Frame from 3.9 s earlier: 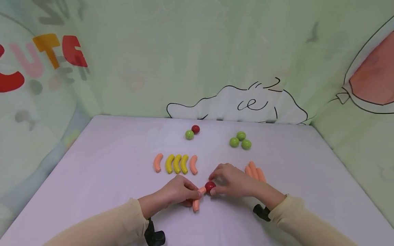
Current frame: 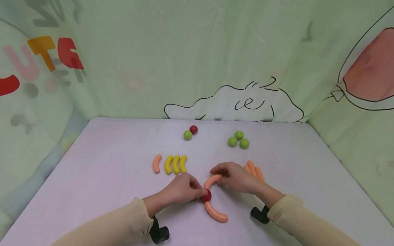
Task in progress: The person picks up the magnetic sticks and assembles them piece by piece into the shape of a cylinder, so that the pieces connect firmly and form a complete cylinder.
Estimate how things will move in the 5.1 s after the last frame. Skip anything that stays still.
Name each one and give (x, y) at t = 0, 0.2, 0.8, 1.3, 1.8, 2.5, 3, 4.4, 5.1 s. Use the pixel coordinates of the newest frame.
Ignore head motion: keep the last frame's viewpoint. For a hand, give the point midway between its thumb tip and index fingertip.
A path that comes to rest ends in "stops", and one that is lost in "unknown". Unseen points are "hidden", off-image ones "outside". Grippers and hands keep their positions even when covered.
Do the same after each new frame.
pink curved magnetic stick: (215, 214) (220, 215) (221, 214) (221, 207) (219, 210) (220, 204) (218, 201) (216, 208) (214, 211)
pink curved magnetic stick: (212, 180) (209, 182) (201, 186) (196, 187) (194, 191) (192, 192) (190, 191) (185, 204) (184, 201)
red magnetic ball: (206, 195) (208, 199) (204, 204) (204, 204) (203, 207) (202, 206) (201, 204) (201, 217) (197, 216)
left hand: (213, 195) (213, 196) (212, 189) (208, 192) (205, 193) (203, 195) (201, 193) (195, 205) (195, 202)
right hand: (223, 178) (220, 179) (219, 176) (235, 192) (234, 202) (231, 197) (229, 192) (227, 200) (227, 205)

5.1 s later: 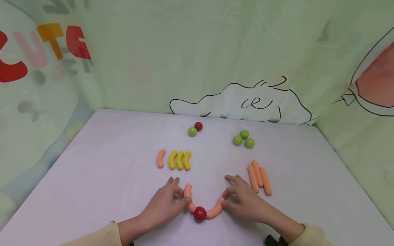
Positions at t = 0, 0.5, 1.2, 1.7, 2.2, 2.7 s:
right hand: (230, 204) (231, 205) (231, 205) (223, 143) (210, 124) (208, 127)

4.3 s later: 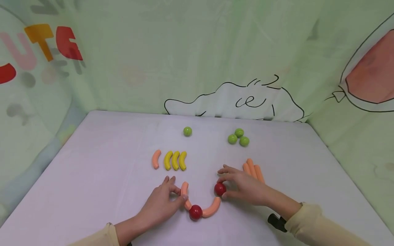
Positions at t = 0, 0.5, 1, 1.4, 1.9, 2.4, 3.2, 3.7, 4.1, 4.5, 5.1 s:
pink curved magnetic stick: (214, 209) (211, 213) (209, 219) stops
red magnetic ball: (220, 189) (221, 197) (221, 204) stops
green magnetic ball: (187, 131) (187, 131) (187, 131) (187, 131) (187, 131) (187, 131) (192, 135) (205, 150) (202, 178) (199, 181) (197, 179)
right hand: (228, 192) (229, 198) (230, 206) (230, 206) (216, 153) (201, 132) (201, 135) (213, 151) (210, 177) (206, 182) (206, 181)

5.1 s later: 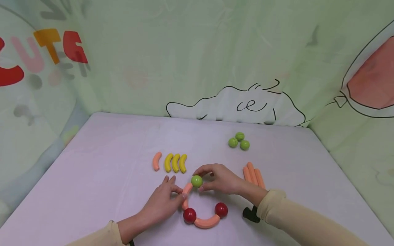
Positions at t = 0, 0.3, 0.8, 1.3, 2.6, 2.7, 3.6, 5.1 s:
pink curved magnetic stick: (208, 223) (209, 224) (212, 224) (213, 222) (222, 208) (223, 208) (227, 195) (227, 194)
pink curved magnetic stick: (185, 195) (185, 197) (186, 201) (184, 206) (191, 215) (192, 215) (206, 217) (208, 218)
pink curved magnetic stick: (156, 161) (156, 161) (156, 161) (156, 161) (156, 161) (156, 161) (156, 161) (166, 167)
red magnetic ball: (190, 215) (190, 217) (193, 220) (194, 222) (209, 221) (210, 220) (223, 212) (225, 211)
red magnetic ball: (221, 209) (221, 209) (222, 208) (221, 205) (217, 189) (217, 189) (216, 181) (215, 179)
green magnetic ball: (196, 181) (196, 183) (194, 185) (190, 188) (186, 194) (186, 195) (191, 202) (193, 205)
left hand: (196, 197) (197, 197) (197, 202) (196, 195) (194, 211) (195, 212) (193, 209) (176, 170)
right hand: (205, 183) (204, 184) (203, 187) (199, 187) (228, 191) (229, 191) (234, 195) (234, 191)

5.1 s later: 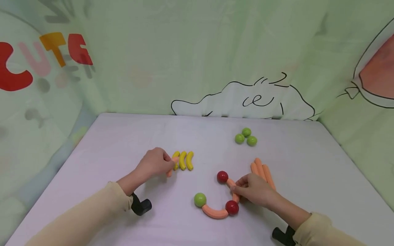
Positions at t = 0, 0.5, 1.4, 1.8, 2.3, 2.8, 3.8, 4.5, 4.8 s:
pink curved magnetic stick: (235, 191) (234, 191) (233, 191) (233, 190) (229, 187) (228, 186) (228, 186) (231, 190) (231, 191)
pink curved magnetic stick: (214, 214) (214, 214) (214, 214) (214, 214) (221, 218) (221, 218) (225, 219) stops
pink curved magnetic stick: (172, 165) (202, 180) (204, 184) (202, 185) (201, 190) (200, 191) (200, 195) stops
red magnetic ball: (222, 177) (220, 178) (219, 178) (217, 179) (213, 180) (212, 180) stops
green magnetic ball: (200, 200) (200, 200) (200, 200) (200, 200) (204, 210) (204, 211) (206, 215) stops
left hand: (182, 168) (213, 180) (214, 185) (213, 185) (211, 191) (211, 193) (210, 197) stops
right hand: (242, 189) (240, 190) (239, 189) (239, 189) (237, 186) (243, 206) (244, 204) (219, 183) (220, 184)

